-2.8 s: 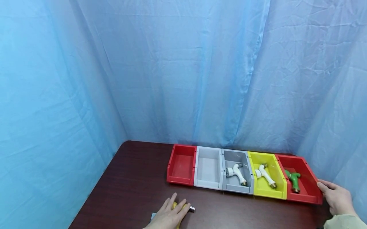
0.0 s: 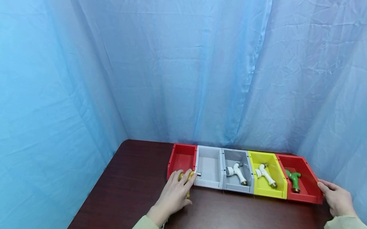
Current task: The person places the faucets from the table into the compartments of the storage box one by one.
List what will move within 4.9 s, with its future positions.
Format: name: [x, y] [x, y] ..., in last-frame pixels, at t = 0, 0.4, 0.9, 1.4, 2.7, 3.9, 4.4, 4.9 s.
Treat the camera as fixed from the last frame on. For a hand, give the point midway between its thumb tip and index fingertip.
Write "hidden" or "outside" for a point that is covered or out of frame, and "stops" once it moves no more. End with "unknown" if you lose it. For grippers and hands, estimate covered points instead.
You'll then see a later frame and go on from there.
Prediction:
yellow faucet: [188, 179] [190, 174] [193, 170] [196, 166] [205, 161] [210, 161] stops
left hand: [196, 189] [198, 184] [200, 180] [204, 174] [212, 169] [218, 167] stops

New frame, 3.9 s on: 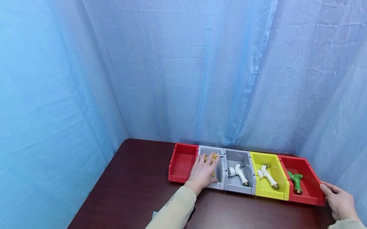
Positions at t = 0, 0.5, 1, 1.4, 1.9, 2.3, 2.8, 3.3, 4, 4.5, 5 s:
yellow faucet: [212, 161] [212, 161] [212, 162] [211, 161] [212, 161] [212, 161] [212, 162] [212, 163] [213, 163] [213, 172] [211, 170]

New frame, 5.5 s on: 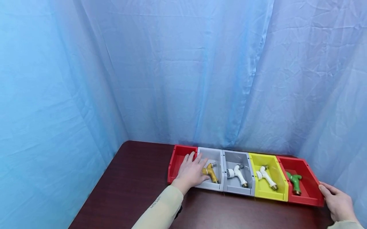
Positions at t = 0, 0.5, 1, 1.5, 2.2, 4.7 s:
silver metal faucet: [156, 220] [156, 220] [156, 220] [156, 220] [156, 220] [160, 214]
left hand: [209, 168] [203, 173] [198, 183] [192, 193] [179, 213] [169, 223]

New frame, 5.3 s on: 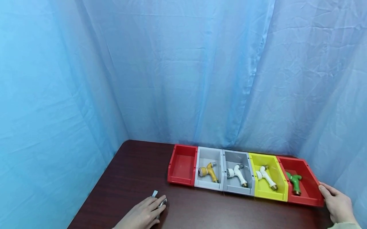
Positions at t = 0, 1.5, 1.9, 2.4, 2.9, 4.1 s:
silver metal faucet: [157, 205] [171, 170] [176, 167] [179, 165] [182, 165] hidden
left hand: [165, 214] [180, 177] [184, 174] [187, 172] [189, 171] unknown

